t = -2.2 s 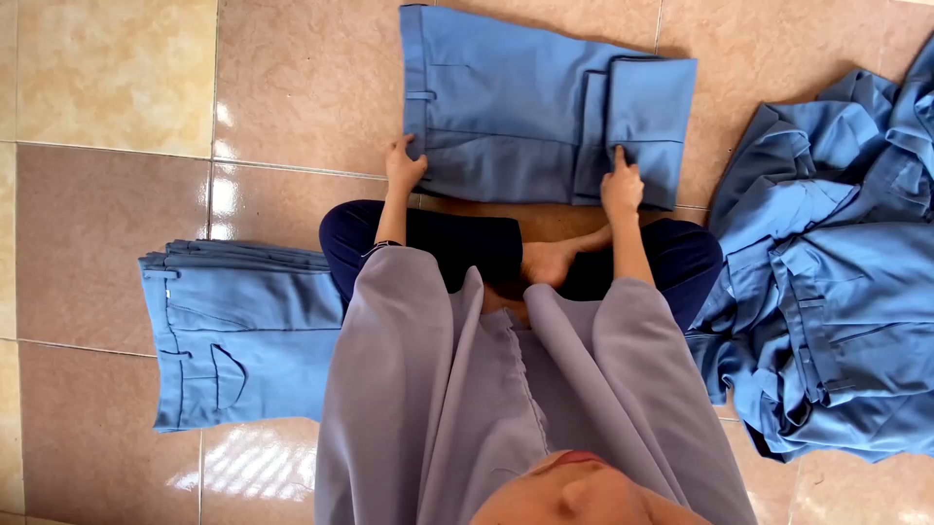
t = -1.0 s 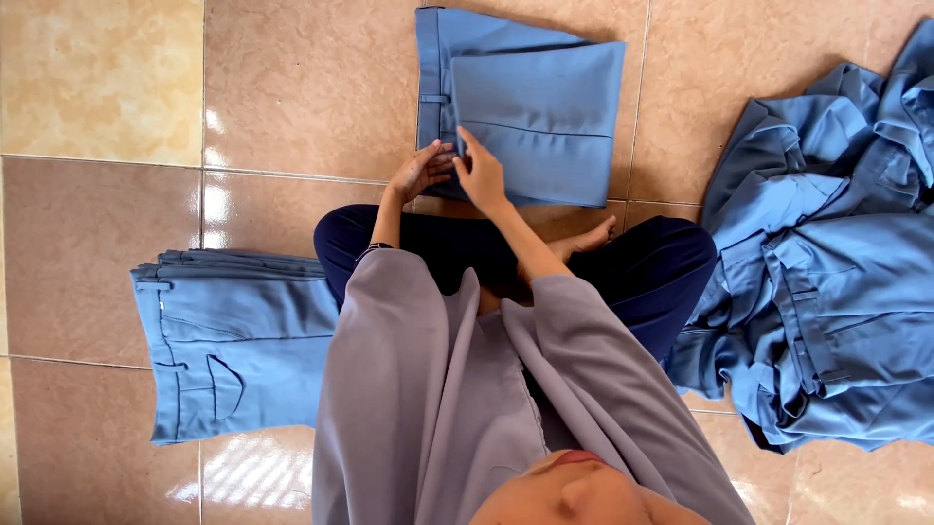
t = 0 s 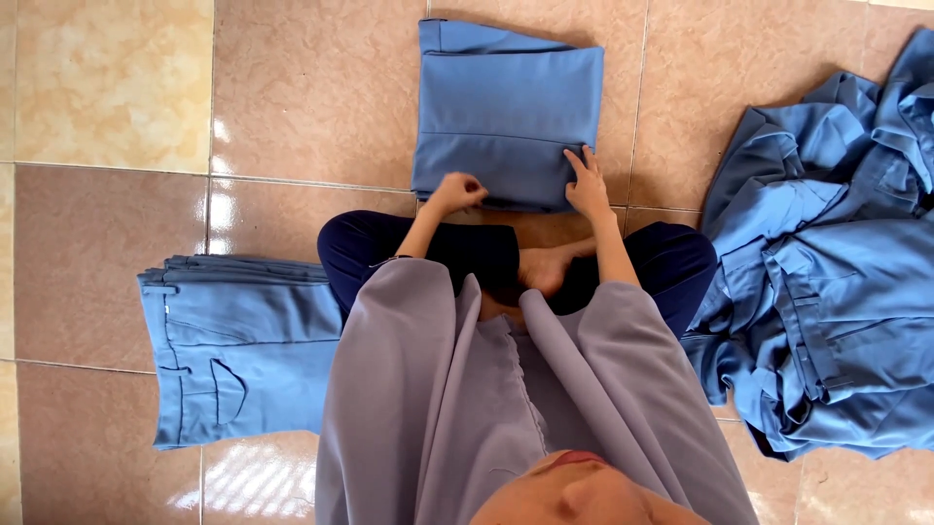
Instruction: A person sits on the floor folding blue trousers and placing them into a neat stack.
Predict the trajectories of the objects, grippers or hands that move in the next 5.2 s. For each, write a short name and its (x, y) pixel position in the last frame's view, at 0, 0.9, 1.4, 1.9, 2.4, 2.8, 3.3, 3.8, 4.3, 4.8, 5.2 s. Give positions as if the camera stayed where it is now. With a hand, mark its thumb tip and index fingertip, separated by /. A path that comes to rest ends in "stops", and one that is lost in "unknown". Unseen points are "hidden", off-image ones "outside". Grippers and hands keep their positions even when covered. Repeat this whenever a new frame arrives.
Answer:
blue trousers: (508, 120) (517, 111) (526, 116) (524, 118) (519, 127) (521, 130) (521, 130) (523, 130) (563, 125) (551, 109) (550, 107)
left hand: (487, 192)/(485, 193) (473, 194)/(449, 181) (466, 177)/(458, 164) (460, 169)/(455, 172) (462, 185)/(448, 191) (463, 174)/(458, 174) (456, 176)/(449, 190) (474, 177)/(460, 144) (558, 158)/(545, 146) (438, 142)/(438, 143) (484, 161)/(461, 151)
right hand: (573, 186)/(563, 151) (577, 175)/(592, 148) (568, 189)/(584, 173) (568, 191)/(588, 184) (546, 179)/(570, 166) (550, 180)/(574, 174) (555, 183)/(572, 181) (567, 184)/(603, 181) (577, 148)/(602, 116) (460, 179)/(464, 146) (532, 171)/(538, 154)

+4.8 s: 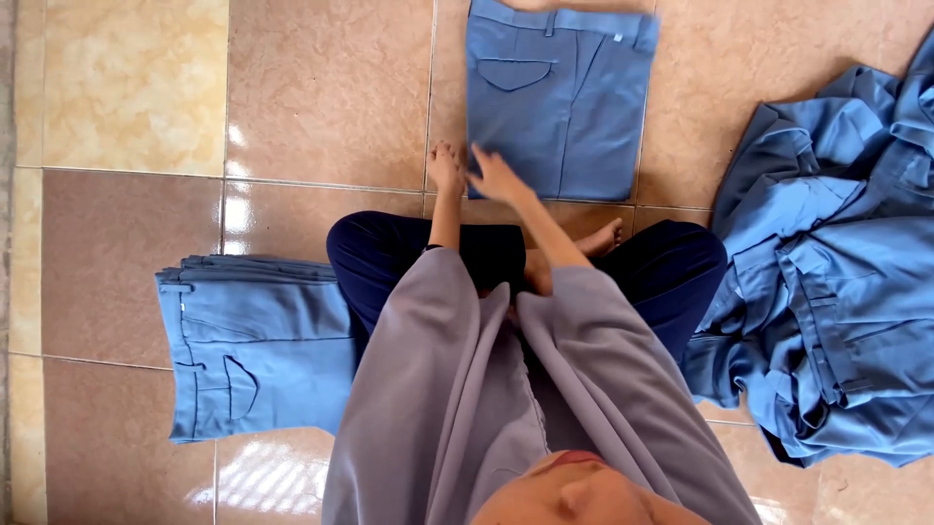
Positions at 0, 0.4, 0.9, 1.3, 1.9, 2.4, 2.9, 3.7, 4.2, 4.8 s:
blue trousers: (558, 105) (557, 103) (523, 116) (511, 118) (513, 117) (513, 119) stops
left hand: (446, 139)/(446, 141) (492, 158)/(469, 149) (451, 170)/(432, 160) (445, 160)/(428, 147) (434, 160)/(435, 163) (436, 172)/(433, 166) (430, 193)/(433, 181) (437, 202)/(439, 193) (438, 169)/(429, 172) (451, 134)/(435, 149)
right hand: (467, 175)/(471, 143) (539, 167)/(545, 150) (581, 179)/(604, 168) (572, 175)/(595, 161) (577, 170)/(586, 170) (581, 172)/(586, 174) (582, 201)/(589, 201) (591, 172)/(593, 173) (590, 165)/(596, 170) (567, 156)/(587, 154)

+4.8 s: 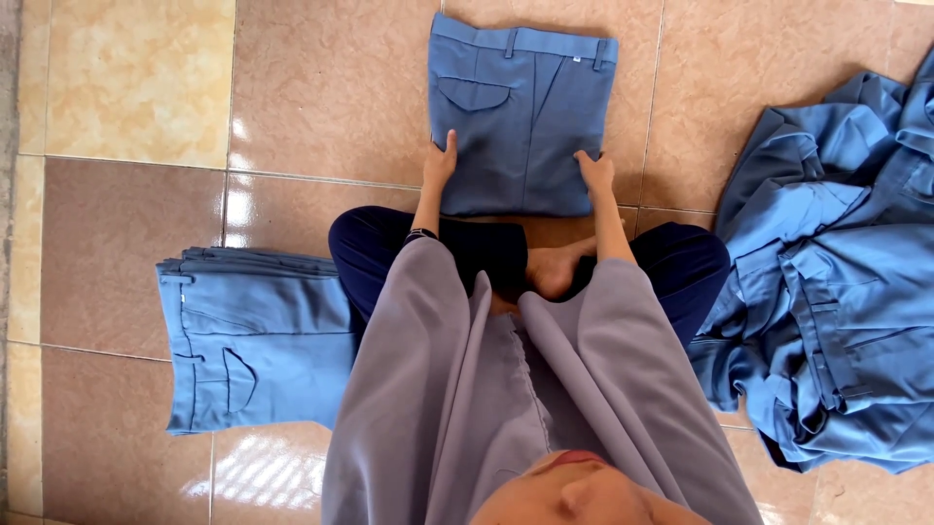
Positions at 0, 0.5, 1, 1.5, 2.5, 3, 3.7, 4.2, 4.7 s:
blue trousers: (521, 120) (534, 123) (516, 140) (390, 164) (262, 340) (270, 350) (261, 350) (261, 348) (257, 338)
left hand: (455, 128)/(439, 143) (465, 116)/(464, 123) (407, 129)/(426, 120) (260, 245)/(272, 216) (273, 401)/(289, 404) (295, 415)/(301, 413) (264, 406)/(239, 443) (269, 354)/(236, 370) (268, 351)/(234, 368)
right hand: (570, 151)/(590, 151) (582, 128)/(595, 129) (589, 119)/(592, 102) (466, 120)/(452, 93) (274, 305)/(284, 288) (312, 314)/(312, 283) (261, 304)/(216, 279) (265, 345)/(232, 325) (262, 345)/(230, 325)

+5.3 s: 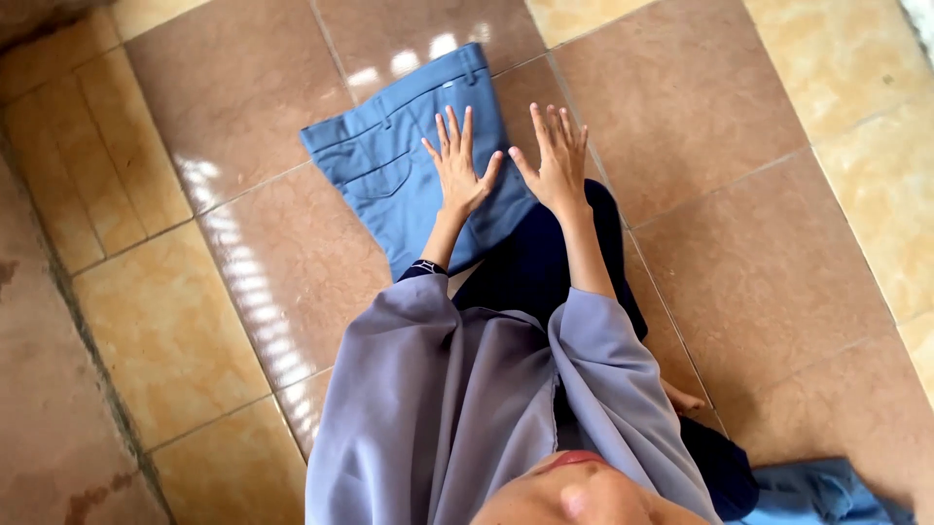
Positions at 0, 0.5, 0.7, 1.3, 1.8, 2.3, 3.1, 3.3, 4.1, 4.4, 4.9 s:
left hand: (503, 154)/(469, 109) (682, 200)/(682, 143) (738, 247)/(752, 192) (824, 448)/(868, 415) outside outside outside outside/(690, 518) outside outside outside
right hand: (510, 149)/(533, 103) (699, 208)/(754, 183) (761, 260)/(820, 249) (854, 482)/(912, 516) outside outside outside outside outside outside outside

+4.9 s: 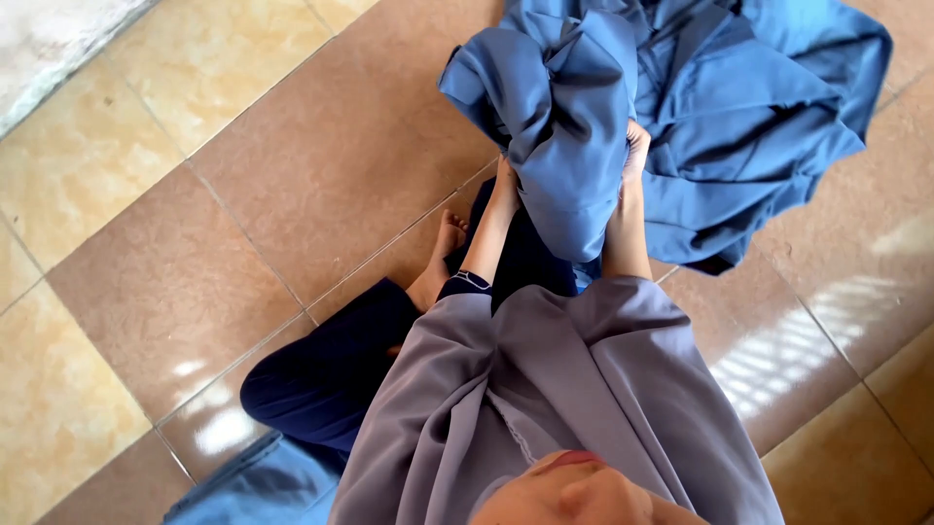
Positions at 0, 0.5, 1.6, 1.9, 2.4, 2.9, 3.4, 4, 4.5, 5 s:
blue trousers: (560, 124) (360, 166) (287, 202) (273, 204) (289, 212) (275, 225) (285, 226) (255, 226) (215, 246) (199, 256)
left hand: (524, 145)/(526, 134) (321, 210)/(321, 198) (323, 278)/(318, 273) (284, 292)/(284, 271) (317, 275)/(298, 273) (258, 305)/(257, 295) (219, 319)/(217, 313) (223, 303)/(225, 289) (216, 272)/(200, 279) (119, 304)/(132, 303)
right hand: (597, 126)/(601, 107) (399, 129)/(384, 110) (360, 282)/(329, 236) (331, 282)/(300, 265) (321, 294)/(333, 282) (282, 193)/(314, 188) (331, 145)/(339, 146) (258, 178)/(291, 167) (238, 296)/(200, 271) (299, 265)/(279, 263)

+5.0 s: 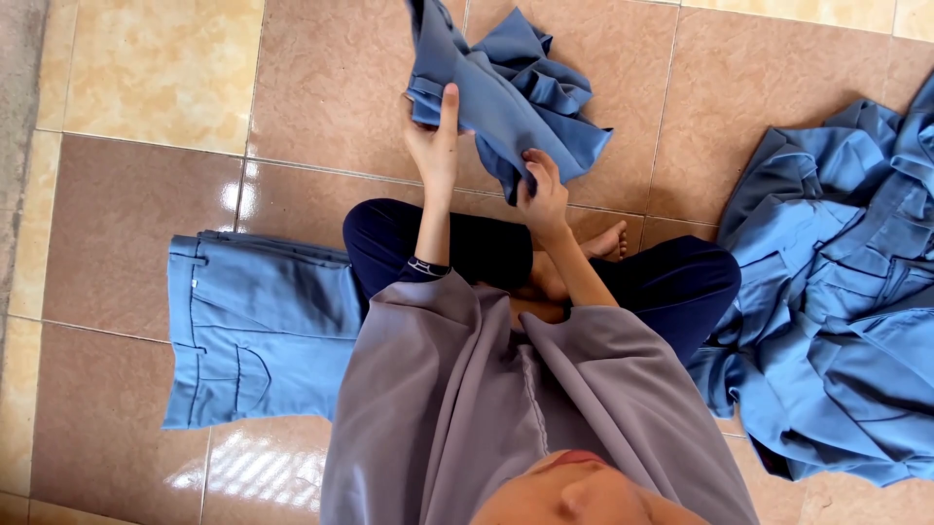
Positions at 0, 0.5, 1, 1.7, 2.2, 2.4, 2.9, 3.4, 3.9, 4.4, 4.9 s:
blue trousers: (504, 102) (500, 87) (499, 92) (514, 95) (618, 83) (601, 119) (603, 126) (552, 115) (489, 117) (471, 124) (472, 125)
left hand: (450, 88)/(439, 92) (437, 73)/(422, 72) (451, 74)/(425, 64) (423, 67)/(401, 50) (370, 92)/(353, 96) (392, 137)/(372, 135) (494, 192)/(500, 151) (424, 173)/(426, 141) (468, 185)/(451, 143) (434, 185)/(417, 154) (442, 187)/(417, 155)
right hand: (529, 175)/(528, 162) (605, 153)/(614, 153) (582, 175)/(568, 169) (637, 136)/(631, 123) (742, 163)/(769, 134) (630, 192)/(633, 193) (622, 198)/(624, 194) (630, 194)/(642, 181) (612, 195)/(633, 174) (609, 192)/(625, 175) (625, 179)/(632, 156)

